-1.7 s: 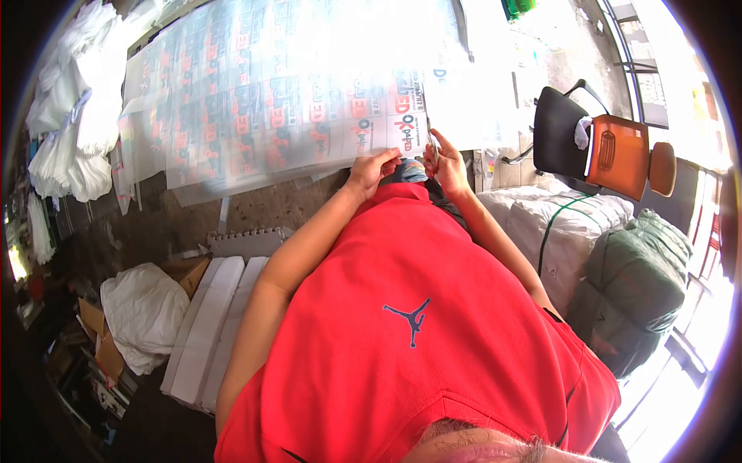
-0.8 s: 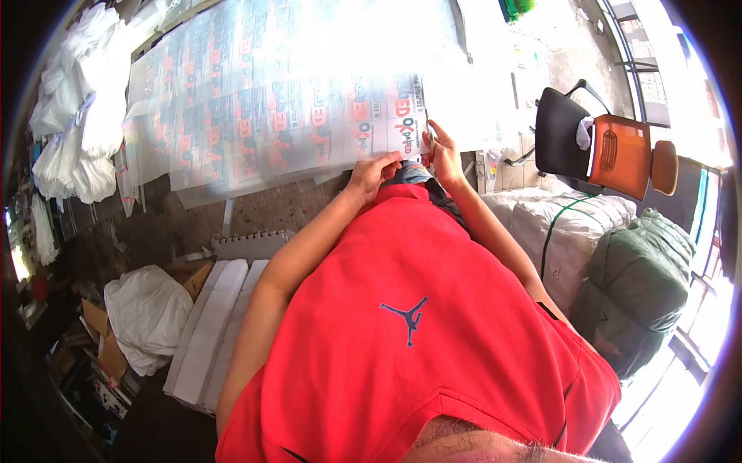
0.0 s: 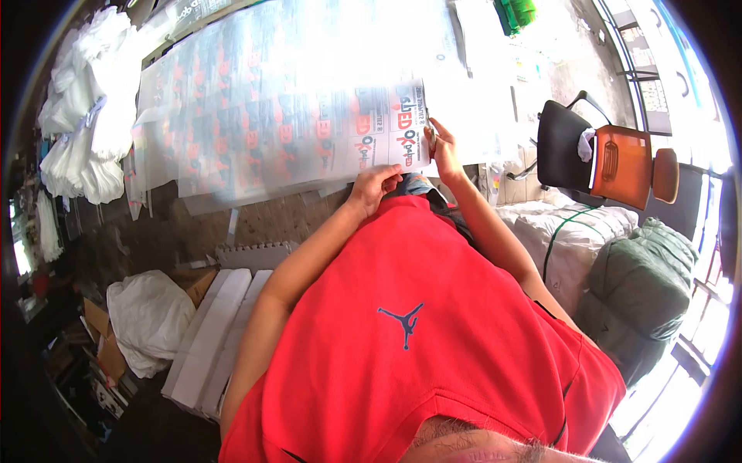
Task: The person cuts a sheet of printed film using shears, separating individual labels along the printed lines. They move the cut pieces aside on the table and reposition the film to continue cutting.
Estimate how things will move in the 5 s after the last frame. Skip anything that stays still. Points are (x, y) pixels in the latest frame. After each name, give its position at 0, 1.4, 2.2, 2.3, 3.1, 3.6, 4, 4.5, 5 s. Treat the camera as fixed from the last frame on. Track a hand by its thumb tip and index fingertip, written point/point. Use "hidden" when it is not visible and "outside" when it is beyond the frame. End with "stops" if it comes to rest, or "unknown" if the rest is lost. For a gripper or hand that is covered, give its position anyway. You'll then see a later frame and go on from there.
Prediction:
metal shears: (428, 127) (430, 86) (438, 72) (437, 72) (429, 81) (431, 81) (430, 80) (431, 71) (431, 68)
printed translucent film sheet: (288, 135) (289, 123) (297, 120) (298, 122) (263, 150) (287, 134) (286, 135) (287, 129) (287, 127)
right hand: (425, 127)/(428, 118) (428, 78)/(426, 74) (432, 80)/(434, 72) (434, 78)/(435, 71) (422, 82)/(421, 73) (429, 79)/(430, 73) (431, 80)/(428, 73) (430, 66)/(427, 62) (430, 65)/(426, 60)

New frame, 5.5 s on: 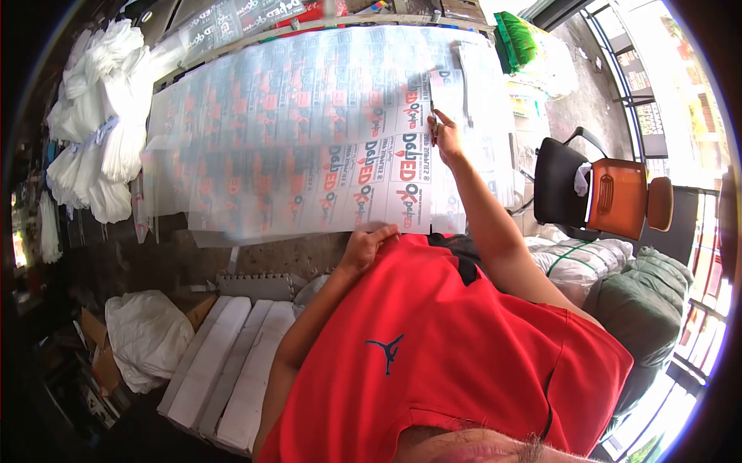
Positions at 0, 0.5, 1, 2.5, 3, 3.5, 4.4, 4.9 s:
metal shears: (434, 117) (434, 108) (435, 92) (459, 258) (456, 251) (456, 243) (449, 227) (447, 221)
printed translucent film sheet: (296, 182) (295, 181) (294, 179) (324, 185) (321, 188) (319, 188) (313, 196) (310, 198)
left hand: (391, 226)/(392, 228) (391, 234)/(393, 234) (388, 229)/(392, 232) (417, 205)/(418, 207) (427, 207)/(428, 208) (428, 209)/(428, 211) (427, 216)/(429, 217) (426, 220)/(429, 221)
right hand: (435, 117)/(428, 110) (435, 104)/(427, 104) (439, 93)/(431, 89) (462, 264)/(451, 247) (458, 255)/(453, 238) (456, 251)/(456, 232) (447, 230)/(450, 212) (445, 224)/(449, 206)

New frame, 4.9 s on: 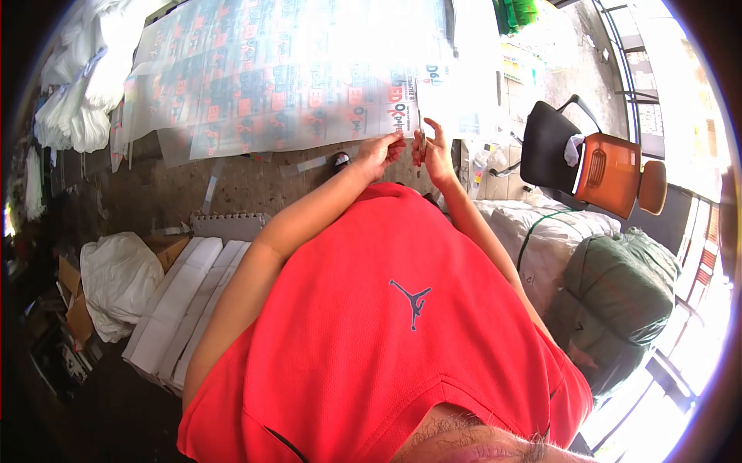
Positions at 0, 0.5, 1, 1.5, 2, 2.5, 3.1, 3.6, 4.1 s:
metal shears: (421, 133) (418, 127) (417, 119) (416, 109) (414, 92) (416, 76) (420, 63) (422, 54) (423, 45)
printed translucent film sheet: (278, 101) (273, 103) (270, 103) (269, 101) (263, 98) (267, 84) (276, 80) stops
right hand: (419, 135)/(425, 119) (415, 128)/(423, 113) (413, 118)/(423, 107) (411, 103)/(422, 95) (412, 90)/(422, 81) (414, 70)/(425, 64) (417, 55)/(426, 53) (422, 43)/(429, 42) (421, 42)/(431, 36)

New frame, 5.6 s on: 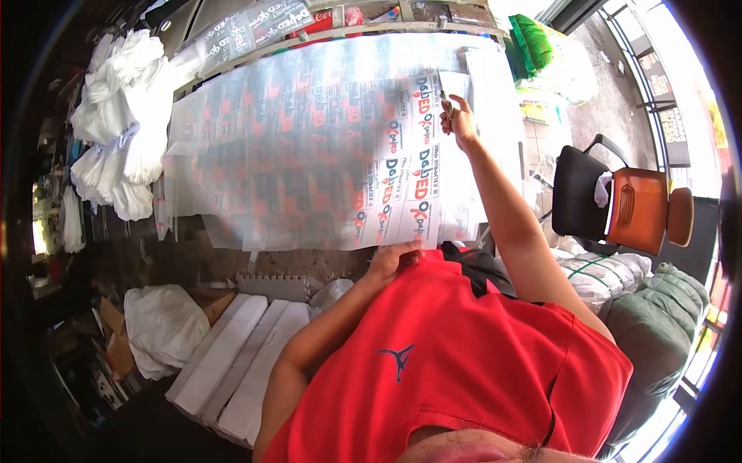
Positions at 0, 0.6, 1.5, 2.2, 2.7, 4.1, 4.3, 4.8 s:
metal shears: (445, 104) (336, 16) (371, 226) (435, 256) hidden hidden hidden (468, 304)
printed translucent film sheet: (307, 188) (293, 187) (271, 207) (272, 211) (284, 224) (287, 211) (285, 210) (325, 207)
left hand: (417, 241)/(417, 244) (406, 217)/(414, 229) (367, 228)/(376, 232) (367, 225)/(376, 230) (399, 230)/(407, 235) (399, 223)/(406, 226) (400, 222)/(406, 225) (420, 228)/(421, 231)
right hand: (447, 104)/(449, 94) (344, 21)/(341, 18) (388, 238)/(385, 230) (417, 312)/(419, 229) (530, 319)/(530, 317) (522, 317)/(528, 318) (497, 326)/(505, 327) (468, 312)/(468, 293)

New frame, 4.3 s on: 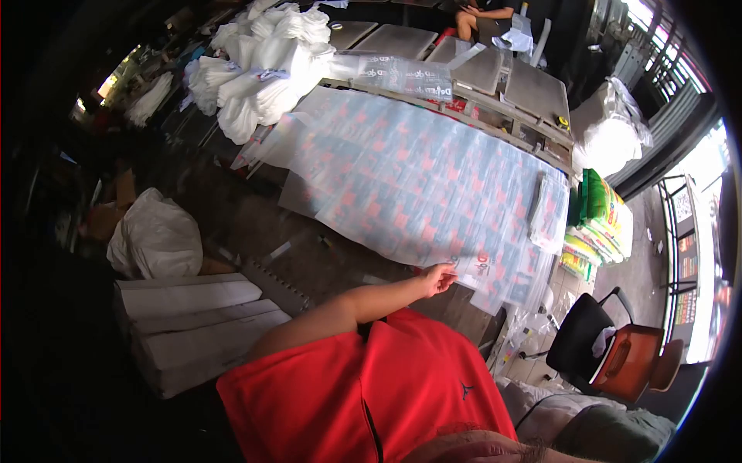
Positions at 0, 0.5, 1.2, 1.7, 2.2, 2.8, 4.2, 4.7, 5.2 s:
metal shears: hidden (484, 339) (461, 309) (460, 312) (459, 310) (458, 308) (466, 285) (468, 278) (470, 272)
printed translucent film sheet: (373, 206) (406, 220) (398, 216) (396, 216) (397, 215) (392, 204) (389, 217) (386, 214) (384, 213)
left hand: (451, 263)/(454, 270) (463, 276)/(462, 280) (463, 272)/(464, 275) (461, 272)/(463, 275) (461, 276)/(462, 277) (461, 273)/(462, 276) (456, 271)/(456, 275) stops
right hand: (495, 377)/(498, 383) (484, 341)/(484, 334) (460, 314)/(466, 300) (459, 314)/(460, 300) (458, 313)/(461, 299) (454, 313)/(462, 297) (463, 291)/(469, 281) (467, 281)/(473, 272) (467, 271)/(474, 266)

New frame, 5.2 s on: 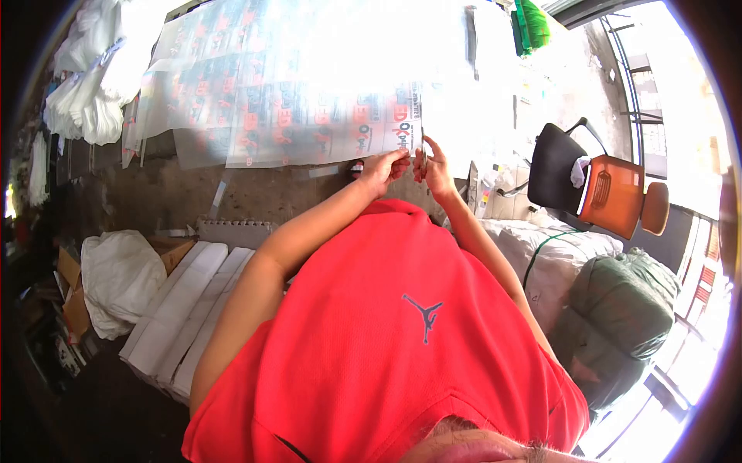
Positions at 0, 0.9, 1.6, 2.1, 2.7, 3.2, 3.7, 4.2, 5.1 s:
metal shears: (422, 146) (424, 135) (423, 110) (429, 92) (432, 80) (434, 67) (434, 59) (434, 55) (437, 41)
printed translucent film sheet: (288, 118) (286, 118) (280, 106) (291, 95) (306, 94) (296, 95) (292, 100) (294, 100) (296, 95)
right hand: (419, 147)/(424, 135) (424, 138)/(424, 123) (426, 114)/(423, 101) (427, 89)/(428, 82) (433, 77)/(431, 68) (441, 78)/(434, 60) (441, 69)/(434, 54) (436, 64)/(430, 51) (442, 48)/(434, 36)

